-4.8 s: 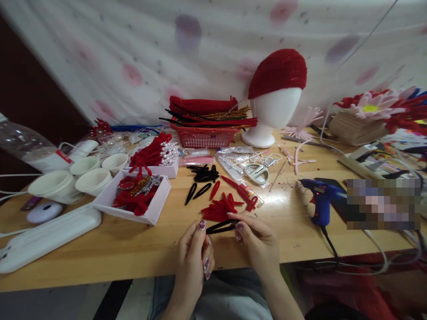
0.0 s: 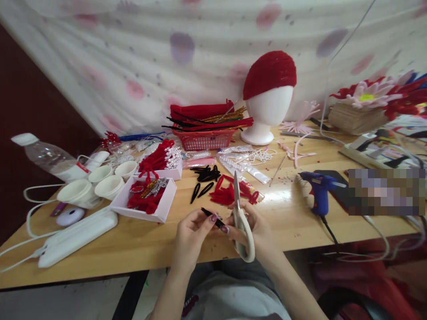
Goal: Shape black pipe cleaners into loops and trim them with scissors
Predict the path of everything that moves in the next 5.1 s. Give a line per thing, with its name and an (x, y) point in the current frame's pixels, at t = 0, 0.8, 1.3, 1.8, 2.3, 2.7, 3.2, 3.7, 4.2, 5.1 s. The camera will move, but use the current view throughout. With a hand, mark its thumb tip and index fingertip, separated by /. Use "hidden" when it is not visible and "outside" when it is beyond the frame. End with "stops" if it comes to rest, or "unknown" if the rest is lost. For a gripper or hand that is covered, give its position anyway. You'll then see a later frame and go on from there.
black pipe cleaner loop: (213, 219) (203, 193) (203, 192) (203, 193) (204, 195) stops
white-handled scissors: (241, 222) (250, 228) (247, 228) (250, 230) stops
left hand: (215, 212)/(213, 214) (196, 181)/(201, 186) (198, 180)/(202, 186) (198, 181)/(202, 187) (200, 182)/(205, 188) (201, 183)/(205, 189) (202, 183)/(206, 188) (198, 185)/(203, 189) (195, 186)/(204, 189) (198, 184)/(204, 190)
right hand: (221, 233)/(231, 211) (247, 244)/(233, 230) (243, 246)/(233, 234) (244, 247)/(238, 239) (246, 250)/(247, 245) (251, 250)/(242, 243) (244, 246)/(244, 245) (244, 246)/(246, 249) (241, 250)/(237, 234) (245, 248)/(244, 249)

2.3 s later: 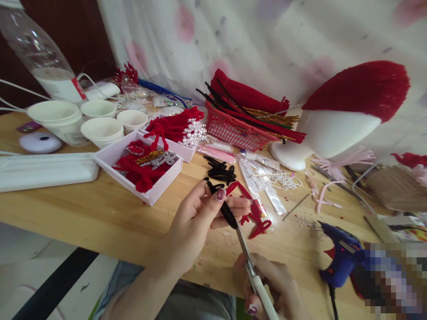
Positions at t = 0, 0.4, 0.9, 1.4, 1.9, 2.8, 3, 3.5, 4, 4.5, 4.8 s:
white-handled scissors: (250, 268) (252, 270) (251, 270) (252, 270) (250, 271) (254, 275) stops
left hand: (227, 187)/(227, 197) (227, 189)/(228, 199) (228, 190)/(229, 199) (222, 191)/(223, 197) (218, 191)/(225, 198) (224, 190)/(225, 201) (223, 190)/(226, 202) (227, 189)/(227, 202) (224, 188)/(224, 200) (227, 190)/(226, 202) (227, 190)/(227, 203)
right hand: (245, 306)/(238, 283) (256, 314)/(233, 278) (248, 302)/(236, 282) (254, 313)/(239, 293) (242, 307)/(234, 266) outside/(237, 292) outside/(236, 292) outside/(236, 282) outside/(234, 284) (250, 312)/(234, 285) outside/(235, 276)

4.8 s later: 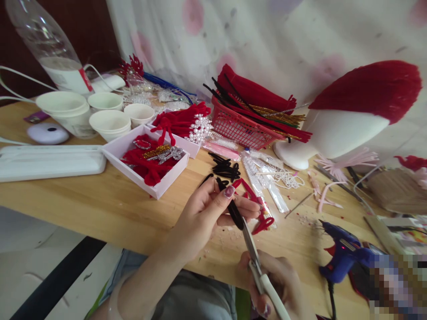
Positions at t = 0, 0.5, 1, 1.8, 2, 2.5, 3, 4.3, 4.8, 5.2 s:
left hand: (236, 185)/(235, 198) (233, 184)/(234, 197) (233, 185)/(233, 197) (237, 189)/(234, 201) (234, 185)/(232, 194) (244, 184)/(242, 192) (244, 184)/(241, 190) (242, 184)/(241, 192) (243, 190)/(238, 200) (229, 178)/(231, 187)
right hand: (261, 310)/(239, 270) (263, 311)/(239, 276) (259, 303)/(236, 275) (253, 293)/(238, 274) (266, 315)/(240, 270) (263, 305)/(244, 284) (253, 301)/(241, 279) (259, 308)/(241, 279) (254, 305)/(245, 282) (265, 314)/(244, 281)

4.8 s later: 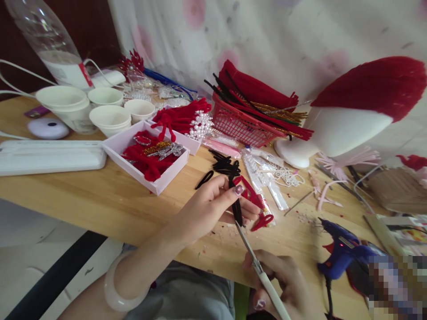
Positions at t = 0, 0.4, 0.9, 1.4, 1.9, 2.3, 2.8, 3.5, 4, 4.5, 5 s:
black pipe cleaner loop: (236, 204) (230, 195) (224, 196) (225, 198) (229, 193) (231, 198) (239, 200) (242, 204) (242, 203) (240, 195) (245, 197)
white-handled scissors: (258, 268) (260, 266) (248, 251) (245, 247) (250, 255) (258, 272) (261, 269) (263, 272) (264, 272) (260, 271) (262, 263)
left hand: (243, 186)/(238, 195) (229, 174)/(231, 183) (213, 182)/(223, 186) (220, 184)/(223, 191) (227, 176)/(228, 183) (240, 181)/(238, 186) (247, 184)/(244, 189) (251, 189)/(248, 194) (251, 188)/(252, 192) (245, 178)/(245, 183) (244, 179)/(241, 185)
right hand: (253, 298)/(244, 277) (263, 306)/(243, 275) (245, 280)/(224, 256) (240, 274)/(220, 253) (250, 288)/(232, 267) (260, 313)/(246, 291) (259, 302)/(242, 276) (267, 306)/(249, 289) (262, 300)/(249, 287) (255, 299)/(248, 283) (263, 296)/(240, 261)

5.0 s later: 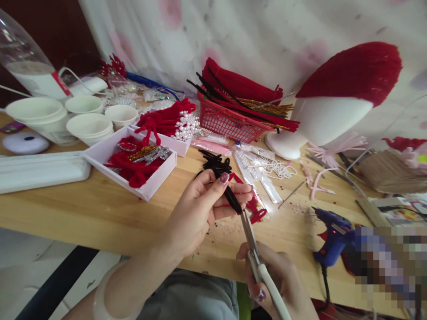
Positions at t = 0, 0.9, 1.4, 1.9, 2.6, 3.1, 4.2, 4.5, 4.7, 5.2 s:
black pipe cleaner loop: (230, 195) (231, 196) (231, 197) (231, 197) (230, 200) (232, 202) (238, 203) stops
left hand: (229, 176)/(226, 183) (233, 176)/(226, 184) (234, 178)/(228, 185) (233, 178)/(229, 186) (233, 183)/(233, 188) (234, 185)/(234, 190) (242, 184)/(240, 192) (241, 188)/(243, 195) (241, 188)/(241, 195) (243, 186)/(237, 195)
right hand: (254, 291)/(235, 258) (253, 286)/(238, 270) (258, 288)/(240, 267) (260, 292)/(241, 269) (243, 280)/(236, 262) (254, 285)/(238, 264) (256, 297)/(246, 283) (262, 297)/(246, 278) (262, 296)/(246, 278) (254, 291)/(245, 276)

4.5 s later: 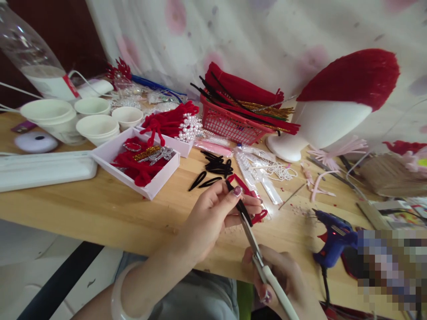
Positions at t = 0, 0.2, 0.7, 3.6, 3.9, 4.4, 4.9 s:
black pipe cleaner loop: (240, 204) (239, 204) (237, 204) hidden (172, 196) stops
white-handled scissors: (259, 261) (258, 261) (256, 260) (319, 234) (348, 248) (284, 238) (296, 233)
black pipe cleaner loop: (197, 181) (197, 181) (197, 181) (197, 181) (227, 199) (226, 234) (215, 230)
left hand: (243, 187)/(244, 195) (243, 188)/(243, 194) (245, 186)/(239, 194) (191, 181)/(194, 184) (218, 202)/(221, 205) (215, 224)/(219, 230) (198, 222)/(204, 227)
right hand: (262, 292)/(246, 276) (262, 292)/(247, 277) (255, 287)/(246, 275) (286, 232)/(291, 224) (286, 243)/(293, 232) (242, 234)/(253, 221) (284, 227)/(291, 232)

